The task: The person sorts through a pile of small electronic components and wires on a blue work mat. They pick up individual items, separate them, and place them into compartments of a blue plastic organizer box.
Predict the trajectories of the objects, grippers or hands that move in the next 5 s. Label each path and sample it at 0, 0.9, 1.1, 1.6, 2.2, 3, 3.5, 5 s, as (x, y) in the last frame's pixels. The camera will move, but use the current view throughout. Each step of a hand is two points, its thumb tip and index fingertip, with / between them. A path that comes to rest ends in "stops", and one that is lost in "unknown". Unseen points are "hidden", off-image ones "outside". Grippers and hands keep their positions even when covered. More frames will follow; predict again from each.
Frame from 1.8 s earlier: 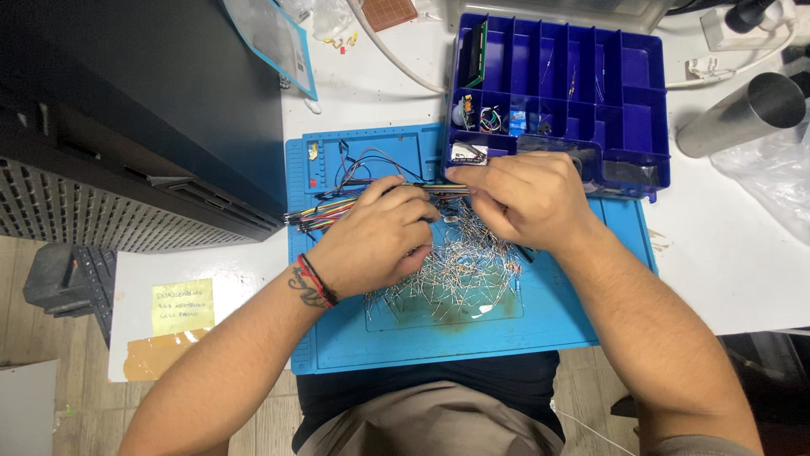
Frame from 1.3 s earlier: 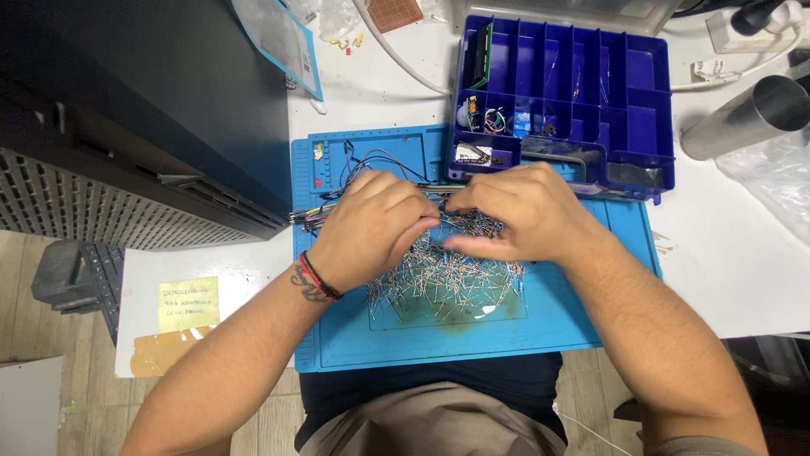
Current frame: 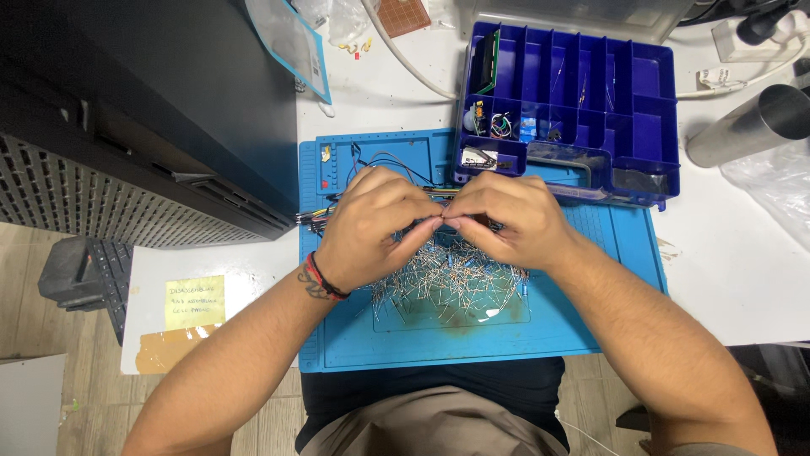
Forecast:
left hand: (438, 219)/(443, 212) (435, 212)/(437, 210) (434, 213)/(438, 209) (435, 218)/(441, 212) (436, 215)/(445, 208) (437, 218)/(443, 211) (430, 209)/(441, 196) (442, 246)/(446, 225)
right hand: (447, 212)/(444, 215) (452, 205)/(448, 209) (451, 208)/(447, 209) (453, 206)/(448, 212) (453, 204)/(445, 210) (439, 233)/(438, 179) (458, 202)/(468, 153) (515, 134)/(557, 180)

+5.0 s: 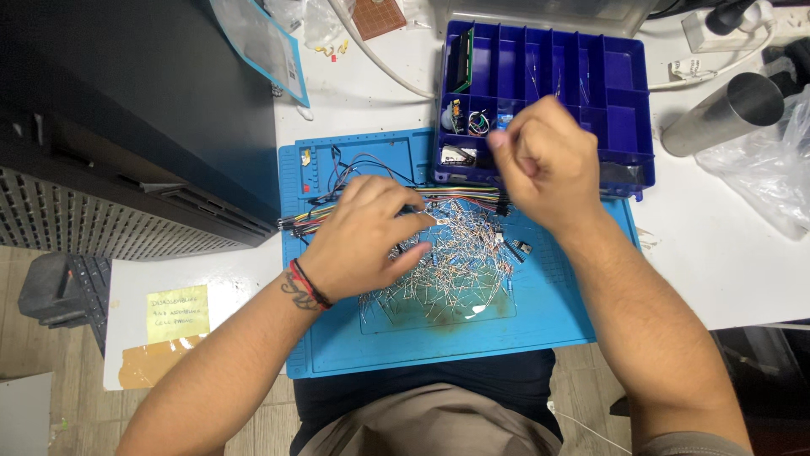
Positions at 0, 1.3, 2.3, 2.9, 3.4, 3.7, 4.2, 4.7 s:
left hand: (425, 246)/(428, 224) (437, 282)/(427, 225) (436, 276)/(424, 229) (433, 271)/(424, 228) (431, 267)/(425, 229) (429, 259)/(426, 226) (424, 239)/(417, 233) (416, 238)/(406, 238)
right hand: (491, 131)/(535, 175) (462, 219)/(451, 208) (457, 222)/(456, 217) (450, 228)/(450, 219) (450, 233)/(451, 228) (448, 228)/(455, 224) (437, 235)/(444, 232) (444, 235)/(439, 229)

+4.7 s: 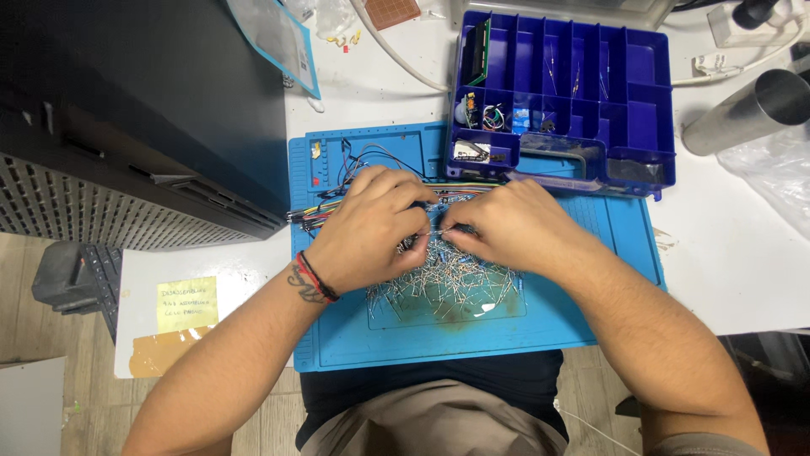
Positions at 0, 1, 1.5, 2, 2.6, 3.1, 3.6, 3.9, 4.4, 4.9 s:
small black component: hidden hidden (434, 206) (431, 197) (419, 195) (422, 191) (425, 197) (433, 197) (429, 198) (424, 199)
left hand: (426, 234)/(416, 234) (430, 224)/(426, 212) (430, 214)/(430, 192) (424, 198)/(431, 187) (421, 199)/(425, 192) (418, 192)/(423, 182) (417, 196)/(422, 188) (423, 198)/(431, 193) (421, 200)/(408, 192) (421, 202)/(414, 193)
right hand: (455, 231)/(449, 225) (458, 217)/(458, 208) (446, 207)/(440, 206) (442, 191)/(434, 190) (454, 208)/(454, 206) (456, 204)/(454, 210) (439, 211)/(450, 210) (441, 200)/(446, 203) (443, 196)/(429, 174) (437, 196)/(434, 193)

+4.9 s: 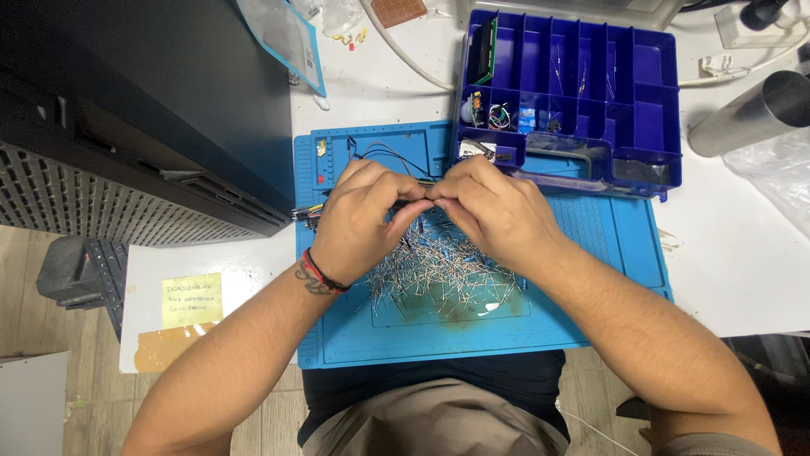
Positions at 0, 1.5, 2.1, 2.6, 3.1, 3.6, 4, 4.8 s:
small black component: (429, 198) (436, 207) (564, 109) hidden hidden hidden hidden hidden
left hand: (426, 201)/(419, 192) (434, 210)/(426, 196) outside outside (388, 325)/(372, 319) (418, 326)/(407, 307) (458, 311)/(463, 269) (443, 218)/(439, 216)
right hand: (443, 195)/(439, 192) (443, 205)/(436, 204) (575, 114)/(566, 104) (563, 113)/(544, 105) (491, 315)/(495, 300) (475, 342)/(471, 311) (489, 286)/(486, 268) (486, 267)/(482, 265)

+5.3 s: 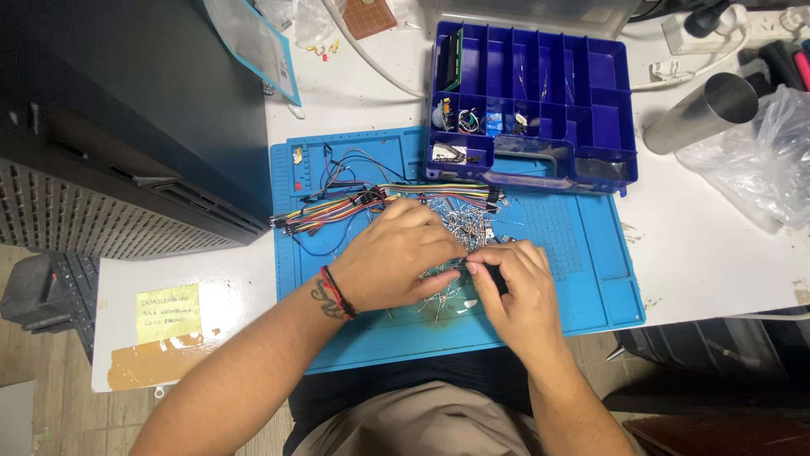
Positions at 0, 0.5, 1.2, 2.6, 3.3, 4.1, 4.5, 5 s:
small black chip with pins: (466, 260) (463, 264) (501, 259) hidden hidden hidden hidden hidden
left hand: (460, 275)/(454, 256) (456, 266)/(451, 257) (451, 260)/(445, 257) (448, 238)/(458, 204) (451, 234)/(458, 219) (440, 224)/(446, 219) stops
right hand: (472, 263)/(469, 263) (465, 271)/(472, 262) (503, 255)/(509, 251) (481, 222)/(478, 197) (460, 224)/(459, 228) (455, 224)/(463, 221) (457, 213)/(457, 217) (455, 214)/(455, 221)

